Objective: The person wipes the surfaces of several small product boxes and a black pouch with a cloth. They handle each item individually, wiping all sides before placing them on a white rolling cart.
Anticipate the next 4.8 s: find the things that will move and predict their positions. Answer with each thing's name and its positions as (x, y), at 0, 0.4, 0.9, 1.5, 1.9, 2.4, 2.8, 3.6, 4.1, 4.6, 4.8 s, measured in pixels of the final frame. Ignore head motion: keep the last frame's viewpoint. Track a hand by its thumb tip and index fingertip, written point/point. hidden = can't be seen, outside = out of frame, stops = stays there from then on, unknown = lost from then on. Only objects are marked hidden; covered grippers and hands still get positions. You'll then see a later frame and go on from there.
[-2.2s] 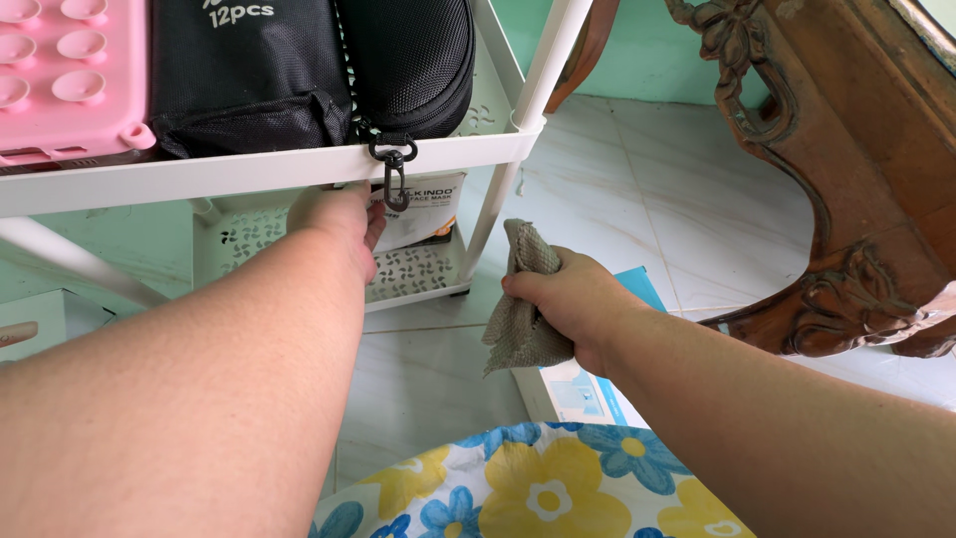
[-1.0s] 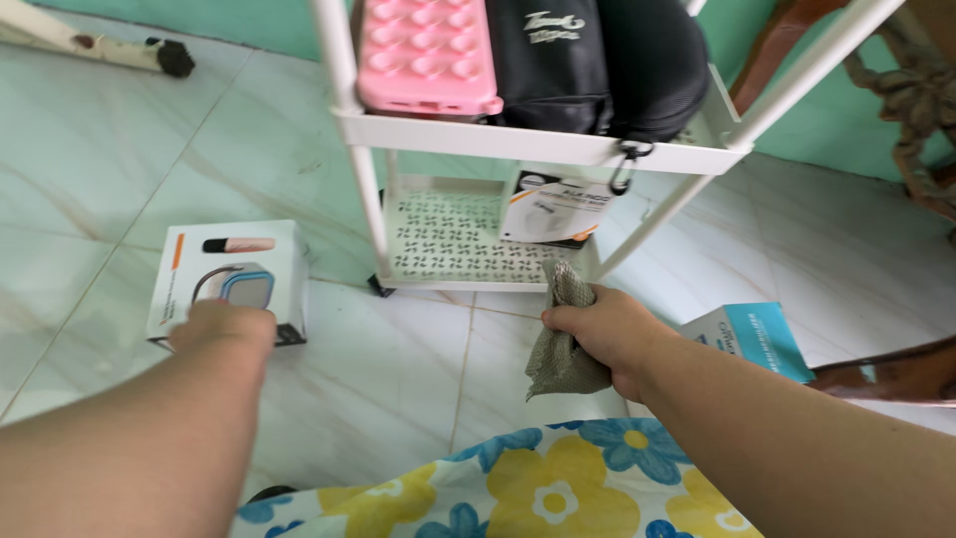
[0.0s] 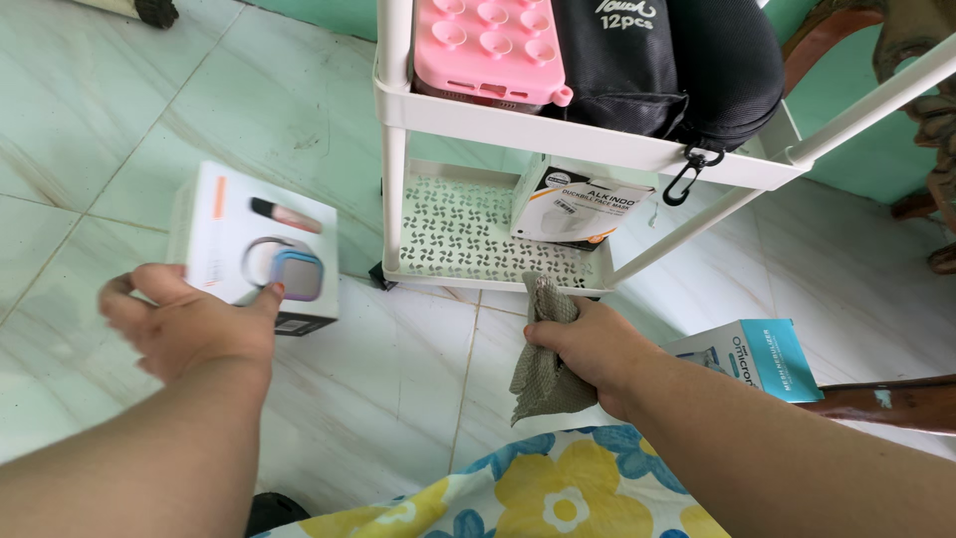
grey cleaning cloth: (548, 356) (576, 345) (689, 309) hidden hidden hidden hidden hidden hidden hidden hidden
white karaoke speaker box: (257, 247) (288, 276) (346, 302) outside hidden hidden hidden hidden hidden hidden hidden
left hand: (278, 291)/(168, 282) (292, 266)/(202, 246) (303, 210)/(205, 204) unknown
right hand: (530, 330)/(533, 322) (555, 318)/(559, 306) (692, 236)/(728, 188) unknown

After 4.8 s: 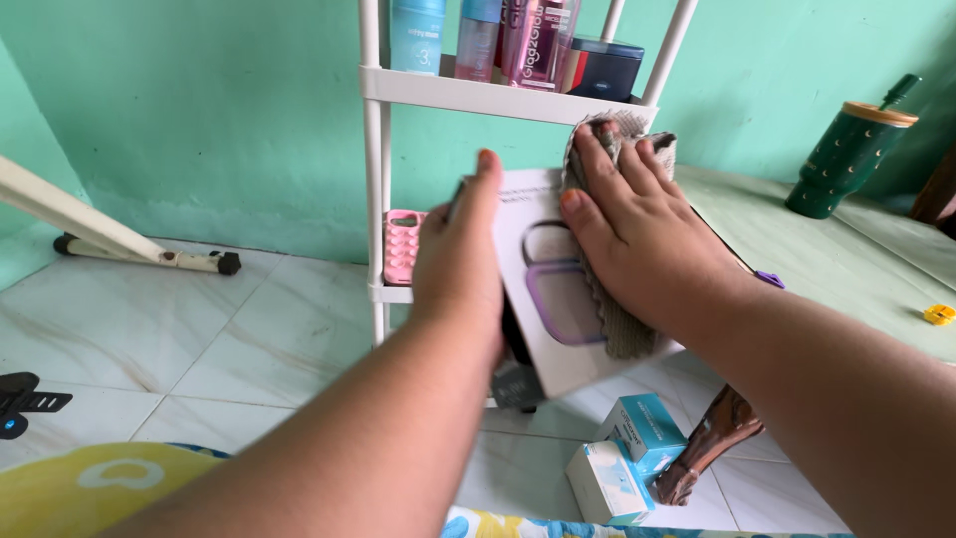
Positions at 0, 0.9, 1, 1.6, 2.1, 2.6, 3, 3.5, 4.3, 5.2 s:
grey cleaning cloth: (615, 247) (617, 261) (586, 233) (589, 237) (713, 265) (605, 290) (609, 267) (602, 278) (621, 272) (591, 229)
white karaoke speaker box: (560, 284) (546, 291) (540, 301) (538, 305) (621, 300) (567, 319) (551, 273) (541, 276) (534, 264) (549, 294)
left hand: (479, 156)/(502, 183) (463, 162)/(476, 192) (465, 164)/(474, 200) (476, 171)/(493, 198) (555, 216)/(497, 202) (581, 353)/(524, 250) (569, 315)/(497, 216) (560, 325)/(496, 223) (474, 224)/(505, 266) (540, 235)/(479, 216)
right hand: (552, 207)/(568, 134) (565, 232)/(586, 154) (524, 248)/(537, 166) (533, 259)/(543, 162) (635, 247)/(601, 226) (549, 216)/(532, 214) (594, 209)/(592, 237) (595, 226)/(588, 232) (595, 340)/(645, 199) (591, 195)/(566, 114)

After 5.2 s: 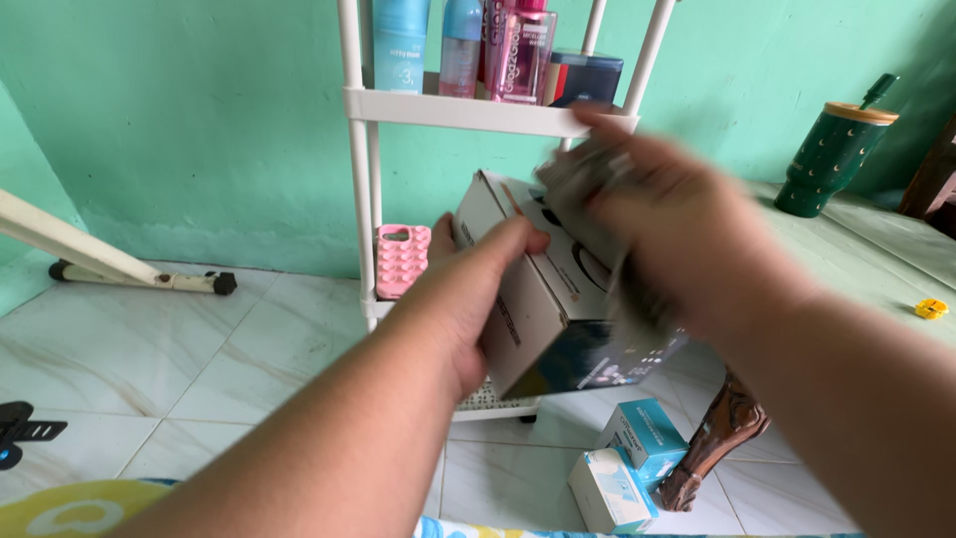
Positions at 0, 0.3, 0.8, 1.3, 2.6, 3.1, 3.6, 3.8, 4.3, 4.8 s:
grey cleaning cloth: (600, 224) (593, 268) (588, 281) (643, 282) (589, 286) (594, 302) (676, 312) (688, 308) (580, 269) (567, 295)
white karaoke speaker box: (556, 291) (541, 283) (544, 297) (571, 316) (538, 286) (537, 294) (535, 262) (563, 287) (509, 291) (499, 285)
left hand: (548, 231)/(484, 211) (549, 230)/(467, 195) (555, 241)/(470, 207) (596, 333)/(506, 167) (556, 245)/(459, 196) (536, 236)/(460, 205) (483, 204)/(454, 196) (520, 225)/(498, 219) (509, 228)/(441, 211) (503, 225)/(443, 223)
right hand: (601, 188)/(575, 105) (580, 212)/(564, 229) (588, 229)/(568, 222) (637, 176)/(621, 188) (585, 245)/(578, 198) (572, 258)/(548, 218) (625, 230)/(601, 278) (640, 226)/(610, 268) (550, 272)/(534, 233) (530, 358)/(562, 243)

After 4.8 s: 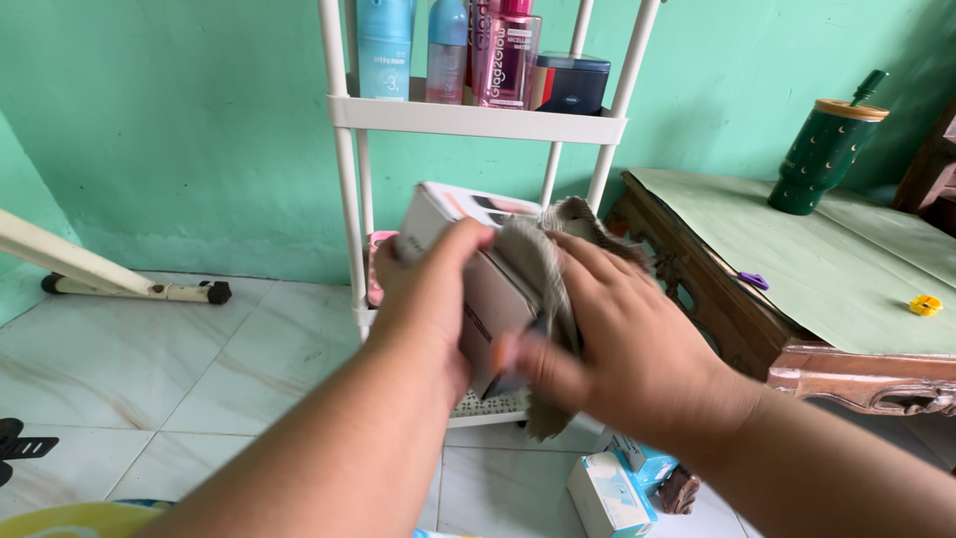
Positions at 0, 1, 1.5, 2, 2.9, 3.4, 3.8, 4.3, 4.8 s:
grey cleaning cloth: (553, 291) (708, 220) (597, 286) (606, 281) (575, 261) (552, 286) (571, 254) (549, 285) (665, 286)
white karaoke speaker box: (485, 284) (563, 294) (519, 313) (541, 310) (575, 298) (582, 271) (562, 314) (598, 286) (599, 338)
left hand: (485, 223)/(428, 223) (561, 262)/(453, 172) (549, 288)/(448, 163) (564, 289)/(477, 177) (494, 203)/(478, 240) (489, 203)/(489, 240) (501, 210)/(480, 250) (506, 203)/(488, 239) (549, 243)/(514, 248)
right hand: (517, 356)/(547, 239) (738, 128)/(688, 153) (559, 251)/(540, 224) (590, 213)/(582, 207) (524, 276)/(531, 206) (535, 281)/(555, 213) (566, 228)/(567, 159) (553, 230)/(553, 164) (676, 168)/(640, 218)

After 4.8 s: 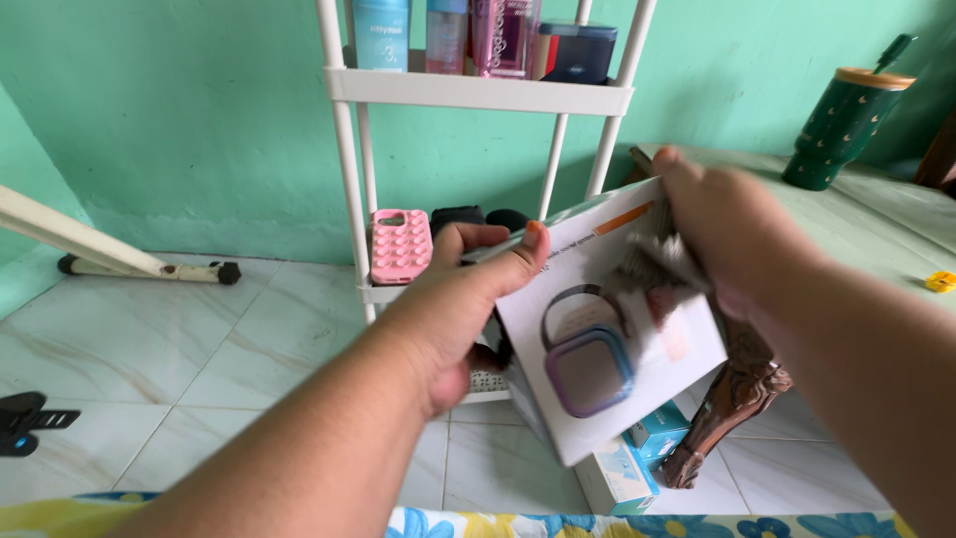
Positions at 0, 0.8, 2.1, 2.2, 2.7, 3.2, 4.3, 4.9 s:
grey cleaning cloth: (665, 269) (523, 387) (573, 414) (565, 411) (512, 373) (480, 366) (493, 382) (492, 379)
white karaoke speaker box: (597, 321) (533, 251) (485, 397) (482, 382) (465, 331) (437, 317) (435, 312) (436, 306)
left hand: (542, 225)/(511, 233) (452, 188)/(446, 231) (509, 392)/(467, 342) (513, 390)/(462, 323) (469, 366)/(417, 357) (431, 348)/(411, 339) (422, 330)/(418, 339) (449, 337)/(395, 309)
right hand: (674, 148)/(640, 201) (537, 312)/(548, 241) (549, 361)/(543, 410) (537, 355)/(532, 413) (511, 333)/(505, 366) (476, 326)/(475, 352) (487, 363)/(481, 309) (483, 353)/(468, 317)

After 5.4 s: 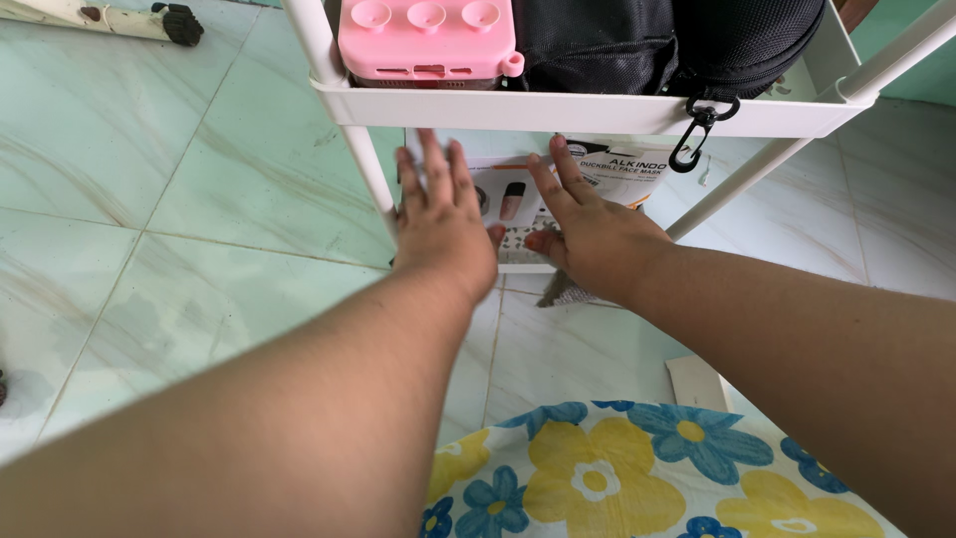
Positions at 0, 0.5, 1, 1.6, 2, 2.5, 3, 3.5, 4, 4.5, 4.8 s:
grey cleaning cloth: (559, 288) (563, 282) (582, 270) (820, 403) (877, 345) hidden hidden hidden hidden hidden hidden
white karaoke speaker box: (481, 187) (471, 190) (482, 186) (489, 240) (489, 240) (489, 240) (489, 240) (489, 240) (489, 240) (489, 240) hidden
teal and white nebulizer box: (832, 318) (832, 318) (832, 318) (780, 336) (800, 269) outside hidden hidden hidden hidden hidden
Alkindo face mask box: (612, 176) (606, 178) (611, 179) (580, 208) (580, 208) (580, 208) (580, 208) (580, 208) (580, 208) (580, 208) hidden
left hand: (494, 226)/(449, 137) (442, 268)/(464, 165) (444, 256)/(473, 164) (568, 330)/(582, 294) (757, 317)/(706, 216) unknown
right hand: (531, 241)/(534, 160) (536, 233)/(537, 158) (569, 221)/(575, 187) (767, 352)/(880, 299) (861, 309)/(896, 246) unknown

